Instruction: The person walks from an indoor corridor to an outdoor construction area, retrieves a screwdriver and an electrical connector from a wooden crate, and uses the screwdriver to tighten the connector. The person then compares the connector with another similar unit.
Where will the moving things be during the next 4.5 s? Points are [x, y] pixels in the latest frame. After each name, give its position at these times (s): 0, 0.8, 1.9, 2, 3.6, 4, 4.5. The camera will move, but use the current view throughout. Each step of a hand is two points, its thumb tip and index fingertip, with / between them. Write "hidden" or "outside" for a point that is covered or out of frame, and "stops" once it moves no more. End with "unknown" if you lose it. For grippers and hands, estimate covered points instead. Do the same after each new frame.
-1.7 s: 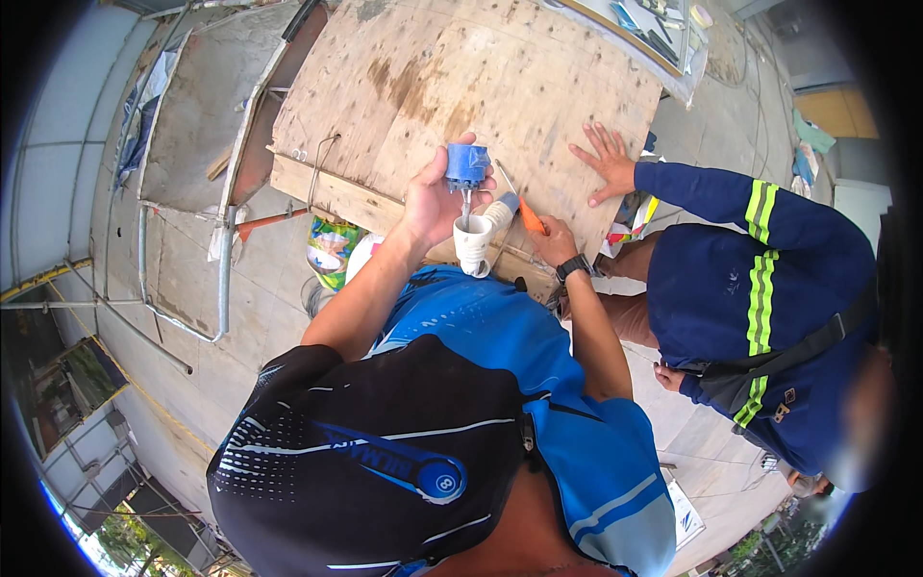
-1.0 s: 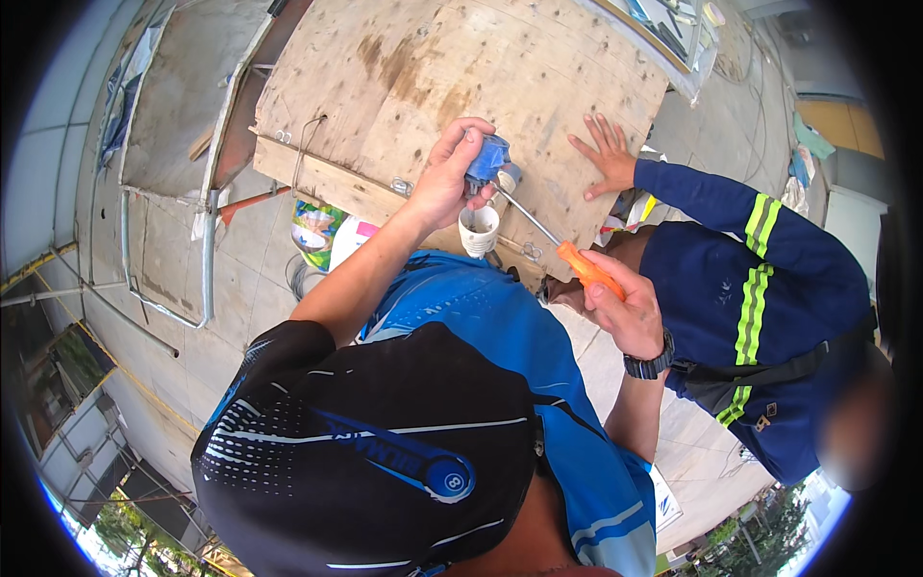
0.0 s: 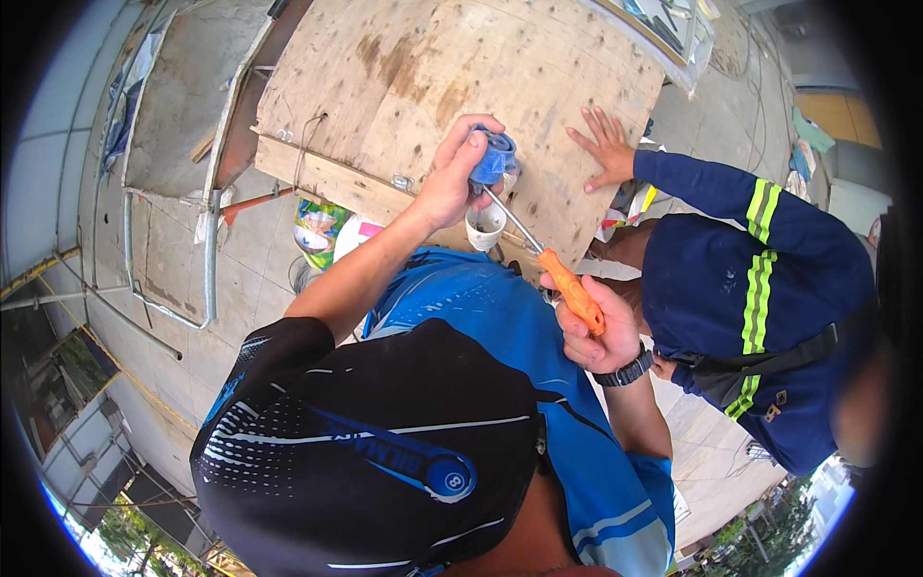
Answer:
blue connector socket head: [492, 157] [502, 138] [469, 147] [467, 145] [483, 156] stops
orange-handled screwdriver: [551, 263] [560, 227] [578, 211] [574, 210] [564, 228] [573, 220] [561, 237]
white connector housing: [485, 226] [490, 202] [483, 219] [480, 216] [487, 224] stops
left hand: [473, 127]/[499, 127] [486, 104]/[506, 112] [434, 114]/[474, 116] [432, 114]/[472, 116] [455, 124]/[493, 142] [457, 118]/[497, 135] [458, 117]/[496, 133]
right hand: [590, 276]/[544, 278] [596, 260]/[574, 229] [624, 253]/[633, 229] [622, 253]/[631, 230] [594, 266]/[609, 242] [610, 259]/[627, 232] [594, 262]/[607, 242]

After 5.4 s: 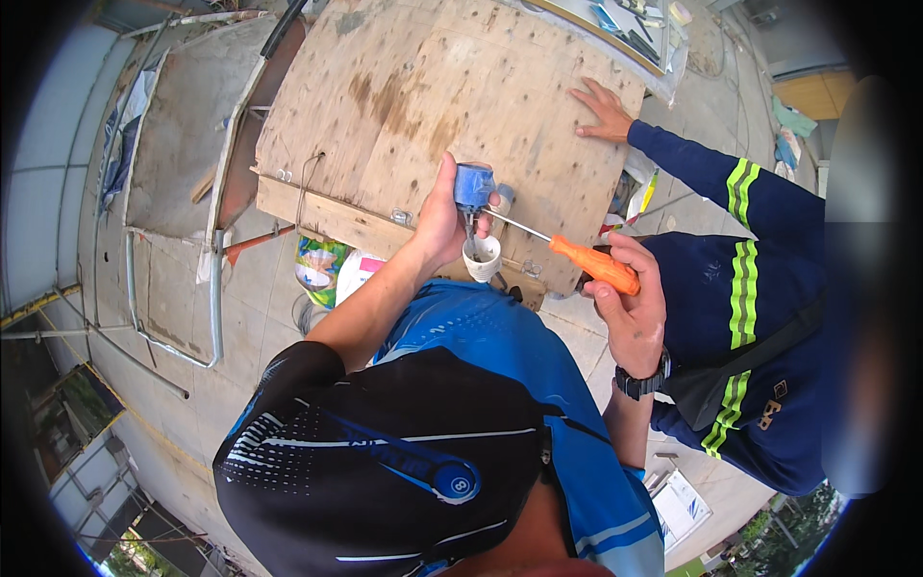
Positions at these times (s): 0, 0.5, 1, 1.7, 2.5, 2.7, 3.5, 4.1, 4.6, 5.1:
blue connector socket head: [473, 186] [473, 179] [473, 157] [351, 113] [385, 375] [395, 431] [349, 442] [316, 434] [346, 428] [341, 455]
orange-handled screwdriver: [562, 245] [602, 241] [498, 170] [523, 210] hidden hidden hidden hidden hidden hidden
white connector housing: [482, 257] [494, 252] [495, 230] [513, 257] [557, 314] [532, 312] hidden hidden hidden hidden
blue and white socket connector with grey cable: hidden hidden hidden hidden [316, 366] [316, 366] [316, 366] [315, 355] [291, 394] [303, 457]
left hand: [440, 154]/[487, 170] [435, 157]/[486, 162] [444, 134]/[473, 142] [318, 102]/[354, 101] [368, 364]/[372, 359] [375, 422]/[379, 415] [342, 436]/[343, 434] [315, 432]/[315, 427] [339, 425]/[341, 422] [329, 448]/[333, 443]
right hand: [609, 277]/[615, 253] [663, 257]/[653, 241] [477, 187]/[497, 175] [508, 207]/[519, 208] [563, 301]/[570, 294] [522, 331]/[529, 321] [357, 387]/[362, 376] [326, 355]/[324, 343] [310, 389]/[297, 379] [312, 443]/[303, 434]

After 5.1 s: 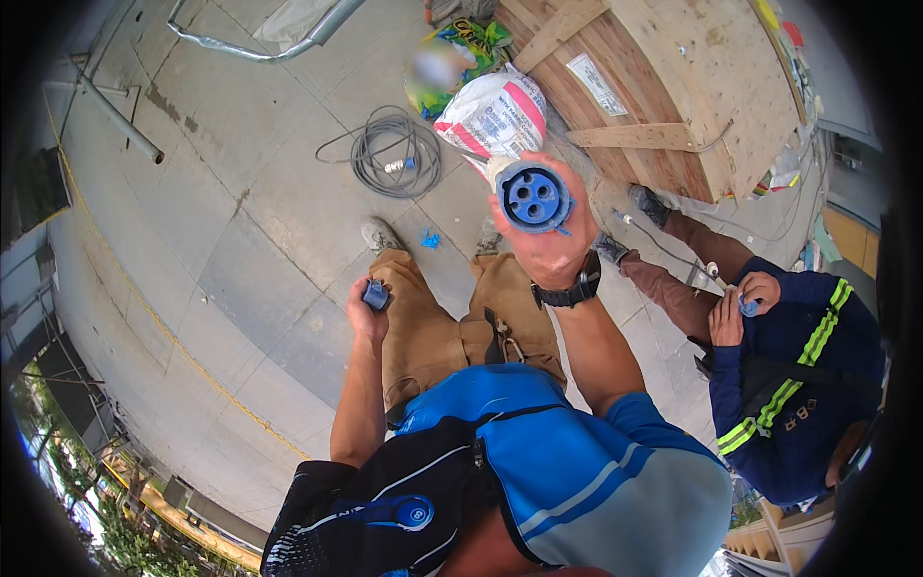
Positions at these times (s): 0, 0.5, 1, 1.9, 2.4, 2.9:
blue connector socket head: [375, 296] [464, 248] [590, 421] [600, 371] [578, 465] [560, 483]
blue and white socket connector with grey cable: [531, 196] [703, 405] [614, 442] [617, 408] [633, 392] [628, 389]
left hand: [361, 279]/[369, 274] [425, 221]/[477, 195] [587, 462]/[626, 380] [602, 417]/[619, 348] [555, 490]/[621, 454] [536, 498]/[597, 477]
right hand: [492, 202]/[535, 157] [633, 353]/[719, 347] [571, 409]/[639, 401] [579, 396]/[633, 378] [588, 380]/[642, 359] [586, 376]/[646, 360]

